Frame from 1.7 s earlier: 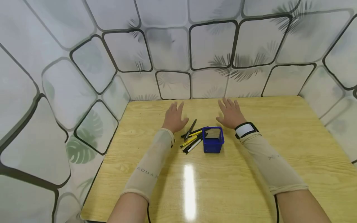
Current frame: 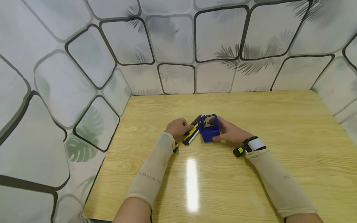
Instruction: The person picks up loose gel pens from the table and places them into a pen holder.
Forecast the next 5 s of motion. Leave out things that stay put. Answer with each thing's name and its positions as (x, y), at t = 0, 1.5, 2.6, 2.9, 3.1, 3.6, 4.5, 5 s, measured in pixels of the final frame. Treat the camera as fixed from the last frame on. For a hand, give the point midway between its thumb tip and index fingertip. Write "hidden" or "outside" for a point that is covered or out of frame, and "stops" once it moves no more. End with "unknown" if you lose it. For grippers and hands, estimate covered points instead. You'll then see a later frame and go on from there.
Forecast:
black gel pen: (194, 122) (189, 118) (186, 106) (187, 111) (190, 113) (197, 113) hidden hidden
left hand: (189, 129) (181, 122) (187, 105) (189, 106) (190, 106) (194, 108) (200, 108) (193, 117)

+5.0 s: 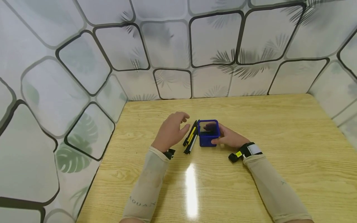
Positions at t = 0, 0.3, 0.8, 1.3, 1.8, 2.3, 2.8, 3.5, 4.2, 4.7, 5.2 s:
black gel pen: (190, 133) (190, 133) (190, 133) (190, 133) (190, 133) (190, 132) (188, 125) (187, 111) (194, 112) (198, 115) (199, 113)
left hand: (190, 122) (186, 136) (185, 141) (184, 145) (184, 146) (184, 147) (181, 132) (180, 111) (182, 110) (187, 113) (188, 114)

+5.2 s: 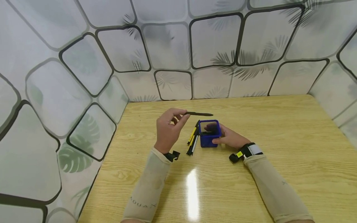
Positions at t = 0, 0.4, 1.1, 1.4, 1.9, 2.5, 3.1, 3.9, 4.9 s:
black gel pen: (199, 114) (200, 117) (214, 122) stops
yellow gel pen: (193, 134) (193, 134) (193, 134) (193, 134) (193, 134) (190, 131) (190, 131) (178, 118) (200, 105)
left hand: (188, 114) (190, 115) (185, 108) (189, 127) (189, 141) (188, 141) (188, 141) (183, 128) (187, 112)

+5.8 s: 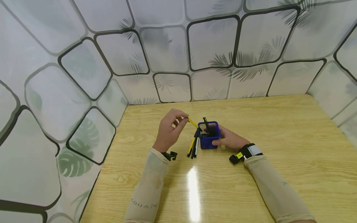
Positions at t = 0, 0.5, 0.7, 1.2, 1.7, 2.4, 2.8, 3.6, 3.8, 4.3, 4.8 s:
yellow gel pen: (195, 125) (206, 128) stops
yellow gel pen: (192, 143) (192, 143) (192, 143) (192, 143) (192, 143) (191, 141) (189, 137) (184, 103) (187, 103) (191, 103) (196, 121)
left hand: (188, 118) (182, 108) (185, 110) (187, 135) (188, 149) (187, 148) (185, 142) (180, 110) (181, 111) (181, 112) (187, 118)

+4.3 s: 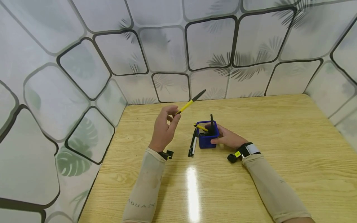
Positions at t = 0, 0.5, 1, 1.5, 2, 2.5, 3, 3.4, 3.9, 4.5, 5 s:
yellow gel pen: (190, 103) (194, 121) (197, 123) (201, 124) stops
black gel pen: (192, 143) (192, 143) (192, 143) (192, 143) (192, 143) (192, 143) (193, 142) (192, 141) (189, 134) (186, 108) (193, 105)
left hand: (179, 111) (185, 117) (189, 120) (183, 111) (186, 123) (189, 149) (192, 152) (191, 151) (182, 141) (178, 114) (181, 112)

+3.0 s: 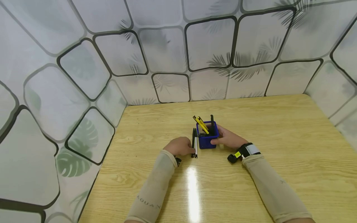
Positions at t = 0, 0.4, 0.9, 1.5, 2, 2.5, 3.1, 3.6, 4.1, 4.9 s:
black gel pen: (193, 142) (192, 141) (189, 134) (186, 109) (193, 106) (197, 118) (196, 124) (203, 133) stops
left hand: (192, 152) (191, 151) (182, 141) (178, 115) (181, 113) (185, 116) (189, 118) (189, 116) (190, 126) (190, 153)

